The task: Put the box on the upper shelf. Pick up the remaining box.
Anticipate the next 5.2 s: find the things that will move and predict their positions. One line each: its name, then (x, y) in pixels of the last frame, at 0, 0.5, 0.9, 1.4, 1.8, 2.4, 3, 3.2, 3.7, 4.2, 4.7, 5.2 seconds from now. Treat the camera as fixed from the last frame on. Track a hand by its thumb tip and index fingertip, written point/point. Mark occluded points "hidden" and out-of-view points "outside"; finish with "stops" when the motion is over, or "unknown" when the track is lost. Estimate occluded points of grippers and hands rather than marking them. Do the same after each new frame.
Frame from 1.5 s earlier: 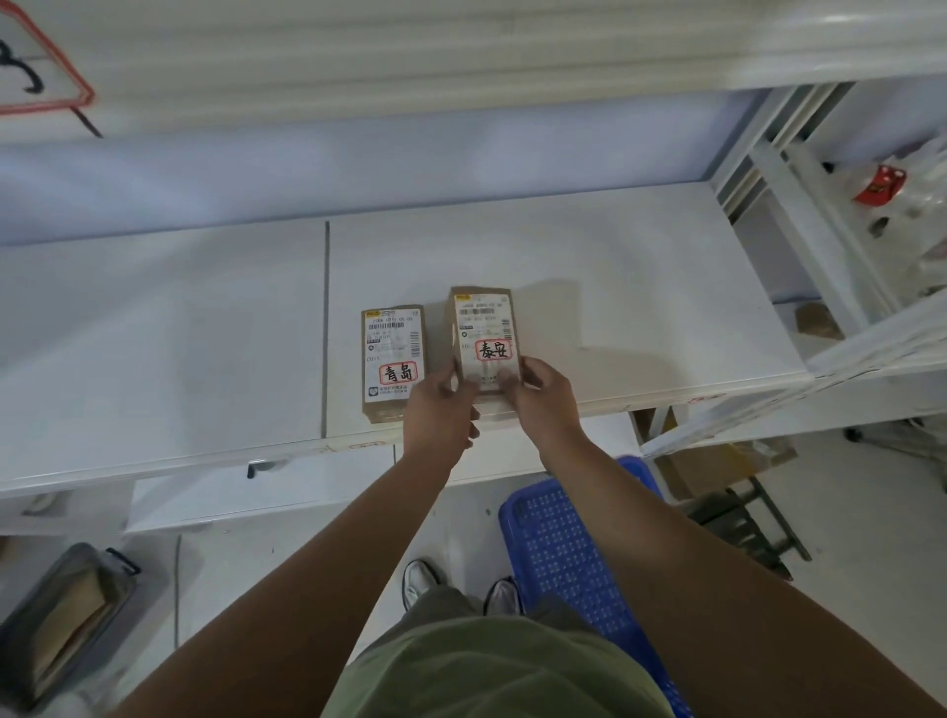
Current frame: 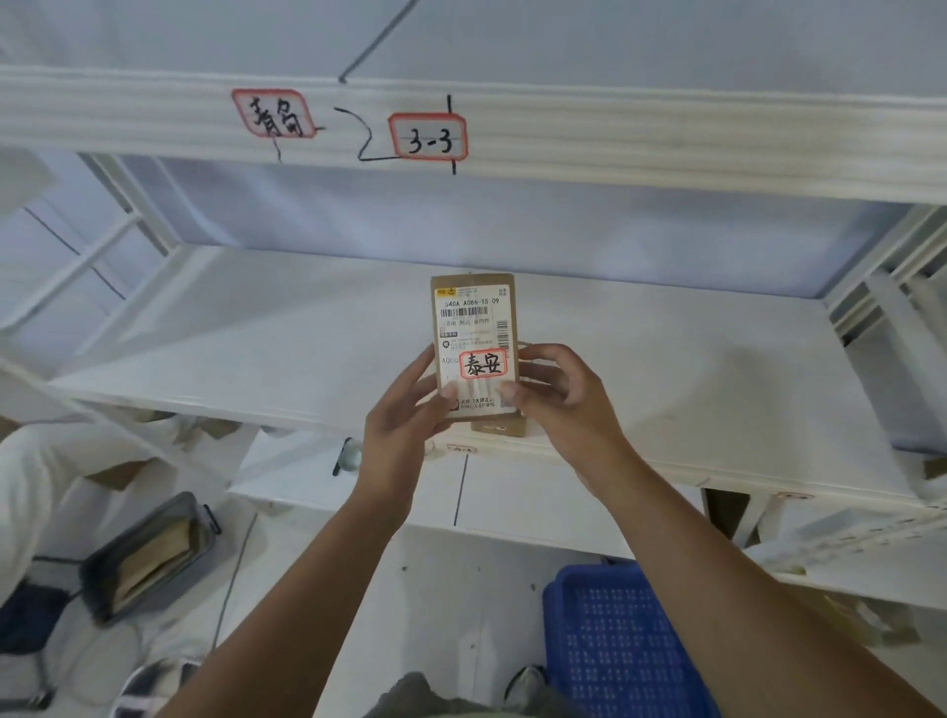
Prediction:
cardboard box labeled 泰安: (476, 345) (202, 378) outside outside outside outside outside outside outside outside stops
left hand: (454, 388)/(443, 346) (177, 439)/(151, 380) outside outside outside outside outside outside outside outside outside (47, 354)/(41, 355)
right hand: (503, 388)/(517, 363) (256, 421)/(277, 383) outside/(4, 334) outside outside outside outside outside outside outside outside (91, 376)/(118, 363)

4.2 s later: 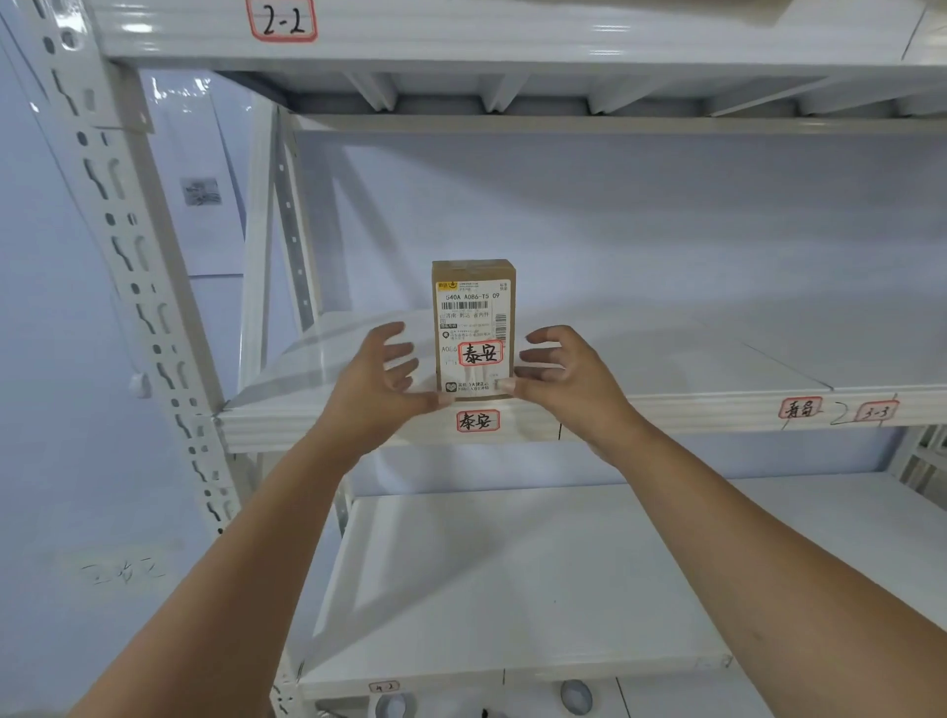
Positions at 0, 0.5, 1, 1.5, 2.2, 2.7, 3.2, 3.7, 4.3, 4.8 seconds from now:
cardboard box labeled 青岛: (756, 578) (756, 578) (756, 578) (756, 578) (756, 578) (759, 576) (797, 563) (849, 555) (898, 548) (880, 463)
left hand: (452, 402)/(406, 332) (560, 467)/(553, 447) (789, 573)/(797, 573) (859, 637)/(899, 667) (781, 599)/(761, 591) (783, 591)/(750, 591) (854, 602)/(807, 584) (906, 618)/(854, 573) outside/(902, 578) (945, 551)/(858, 490)
right hand: (500, 386)/(525, 346) (634, 452)/(633, 441) (861, 578)/(855, 568) outside (837, 610)/(834, 594) (804, 581)/(788, 580) (862, 577)/(834, 568) (943, 591)/(904, 562) outside outside

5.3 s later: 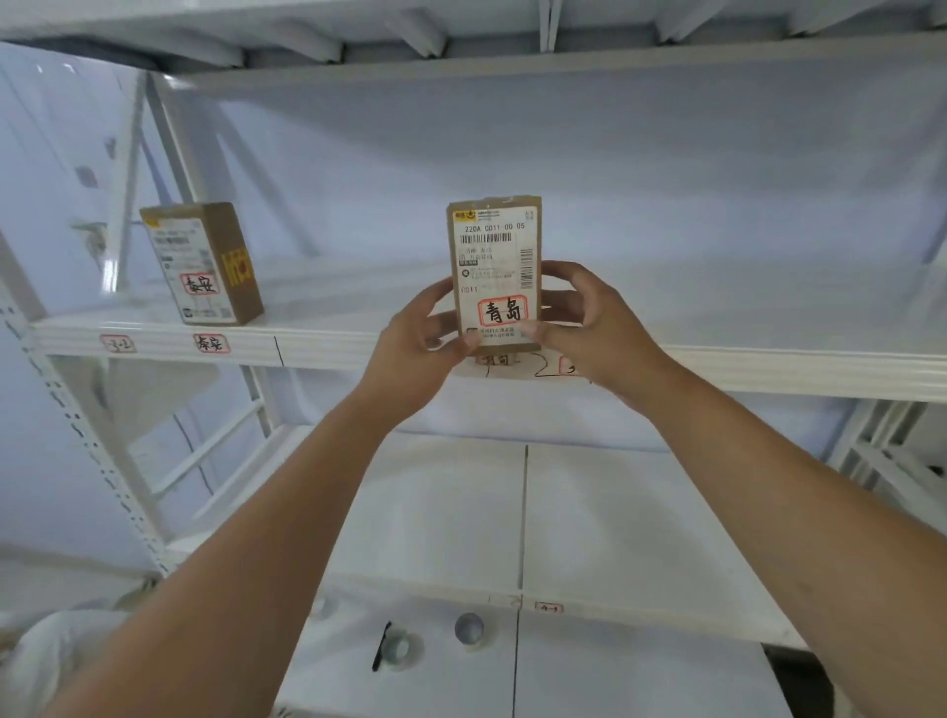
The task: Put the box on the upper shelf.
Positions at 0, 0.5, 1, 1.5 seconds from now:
right hand: (519, 327)/(533, 270) (510, 326)/(526, 272) (515, 329)/(523, 276) (519, 341)/(525, 291)

